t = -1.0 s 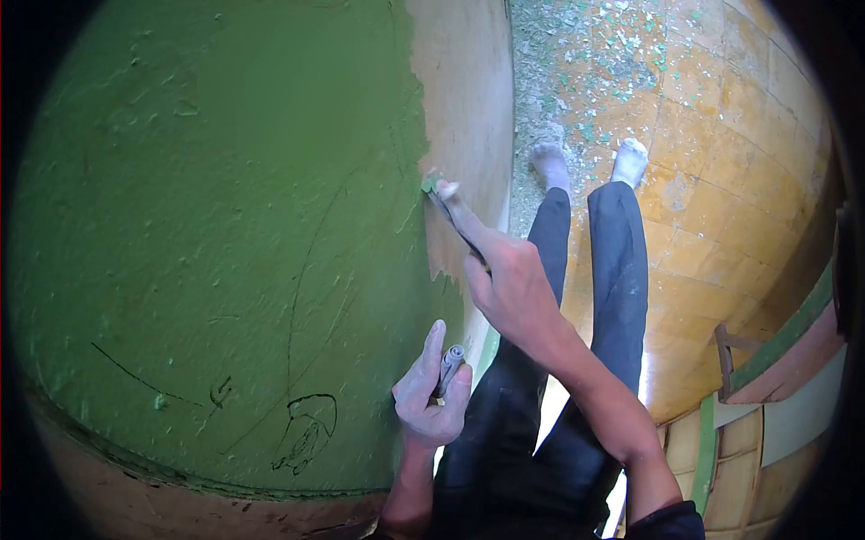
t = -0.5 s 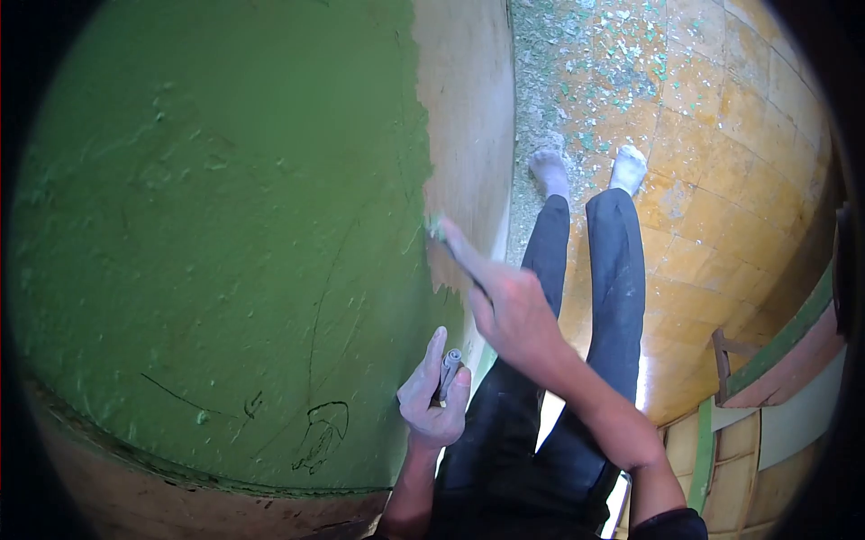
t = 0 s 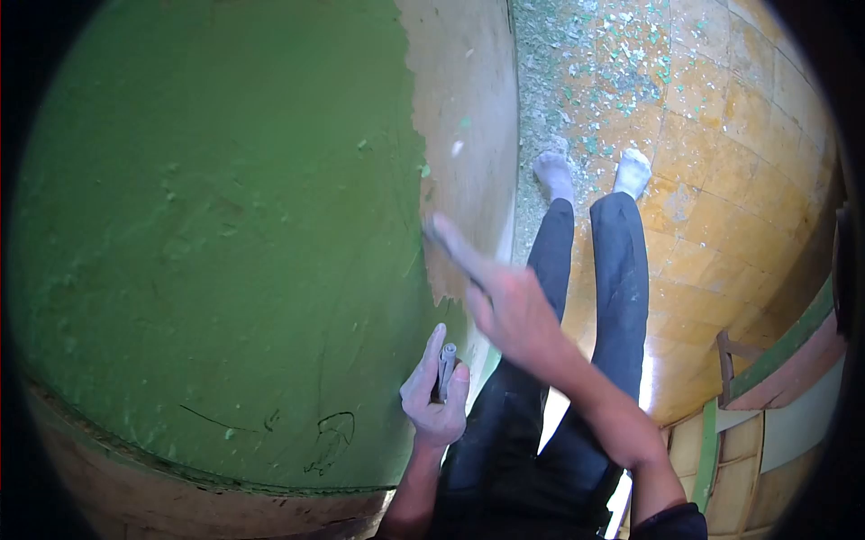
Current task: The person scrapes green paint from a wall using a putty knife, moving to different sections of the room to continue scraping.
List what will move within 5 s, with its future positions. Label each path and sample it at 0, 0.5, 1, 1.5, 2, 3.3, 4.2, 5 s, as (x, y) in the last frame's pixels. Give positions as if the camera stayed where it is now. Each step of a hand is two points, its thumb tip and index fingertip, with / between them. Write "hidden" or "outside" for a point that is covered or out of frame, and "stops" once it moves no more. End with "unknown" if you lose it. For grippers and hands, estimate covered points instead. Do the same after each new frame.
dark-handled putty knife: (454, 258) (461, 182) (453, 253) (464, 198) (455, 177) (454, 170) (441, 1) (438, 28)
small gray metal scraping tool: (446, 370) (450, 369) (451, 370) (456, 365) (461, 368) (458, 367) (465, 351) (464, 355)
left hand: (457, 366)/(427, 325) (460, 364)/(436, 322) (464, 364)/(445, 326) (470, 357)/(450, 319) (474, 366)/(449, 320) (471, 361)/(452, 319) (478, 349)/(458, 303) (475, 352)/(463, 308)
right hand: (487, 284)/(449, 219) (490, 236)/(449, 164) (485, 273)/(442, 201) (508, 233)/(454, 153) (489, 231)/(443, 136) (494, 210)/(442, 113) (491, 59)/outside (504, 46)/outside

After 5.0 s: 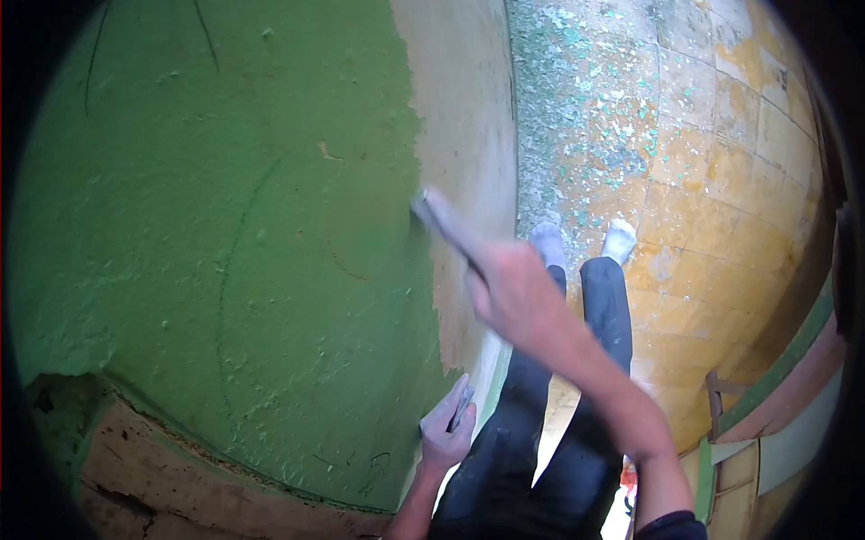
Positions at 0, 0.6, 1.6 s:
dark-handled putty knife: (449, 238) (448, 237) (705, 313)
right hand: (486, 245)/(435, 173) (475, 257)/(430, 185) (702, 279)/(701, 268)

